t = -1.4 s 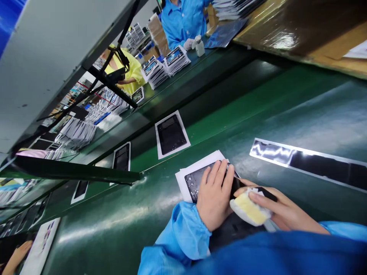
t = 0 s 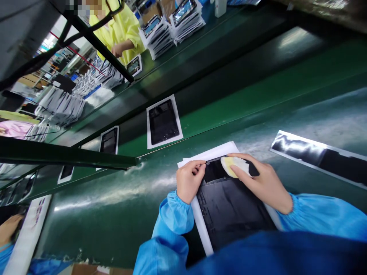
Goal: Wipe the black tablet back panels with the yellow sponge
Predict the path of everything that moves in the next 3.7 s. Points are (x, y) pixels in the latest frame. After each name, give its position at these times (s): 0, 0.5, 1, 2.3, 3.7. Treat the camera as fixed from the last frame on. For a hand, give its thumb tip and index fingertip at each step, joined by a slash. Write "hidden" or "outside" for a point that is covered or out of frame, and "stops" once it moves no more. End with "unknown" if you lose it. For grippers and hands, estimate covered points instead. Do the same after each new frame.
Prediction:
left hand: (202, 166)/(205, 164) (201, 166)/(206, 164) (202, 166)/(206, 164) (204, 170)/(206, 163) (196, 180)/(205, 171)

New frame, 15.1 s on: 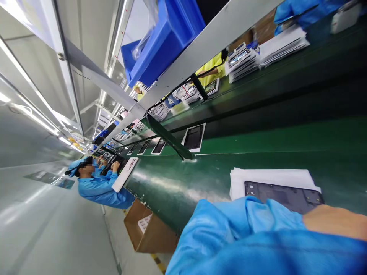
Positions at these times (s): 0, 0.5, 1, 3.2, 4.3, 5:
yellow sponge: hidden hidden outside (318, 205) stops
long black film strip: hidden (306, 193) hidden outside stops
small black film patch: hidden hidden (276, 183) (280, 192) stops

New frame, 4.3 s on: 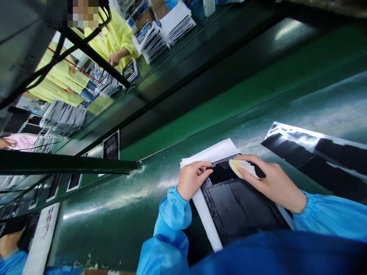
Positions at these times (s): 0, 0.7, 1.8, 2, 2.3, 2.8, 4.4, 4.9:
yellow sponge: (243, 168) (242, 168) (238, 167) (219, 174) (237, 167) (245, 168) (239, 178) (287, 152)
black tablet back panel on white sheet: (242, 206) (242, 206) (242, 206) (242, 206) (242, 206) (242, 206) (243, 184) (280, 157)
small black film patch: (221, 173) (221, 173) (220, 174) (220, 174) (220, 174) (220, 174) (227, 163) (256, 114)
left hand: (209, 171)/(212, 166) (208, 171)/(212, 167) (208, 187)/(215, 183) (208, 188)/(214, 185) (207, 188)/(216, 185) (208, 188)/(215, 184) (205, 155)/(205, 139) (205, 149)/(212, 140)
right hand: (239, 168)/(234, 163) (237, 168)/(233, 162) (233, 167)/(229, 159) (219, 171)/(213, 165) (236, 167)/(230, 161) (242, 169)/(237, 162) (246, 171)/(235, 170) (303, 143)/(287, 126)

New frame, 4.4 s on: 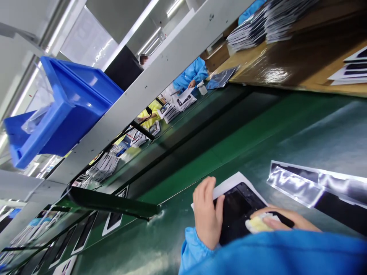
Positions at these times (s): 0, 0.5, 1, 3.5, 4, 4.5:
yellow sponge: (261, 224) (294, 191) (285, 190) hidden hidden (294, 232)
black tablet back panel on white sheet: (241, 214) (262, 190) (206, 150) (187, 169) stops
long black film strip: (321, 200) (321, 200) (321, 200) (318, 210) (277, 228) (257, 227)
small black film patch: (236, 202) (248, 158) hidden hidden hidden hidden
left hand: (215, 194)/(211, 178) (217, 189)/(222, 180) (203, 148)/(199, 145) (304, 225)/(317, 201) (252, 219)/(261, 213) (229, 213)/(236, 215)
right hand: (264, 214)/(255, 214) (299, 181)/(284, 165) (289, 182)/(276, 174) unknown

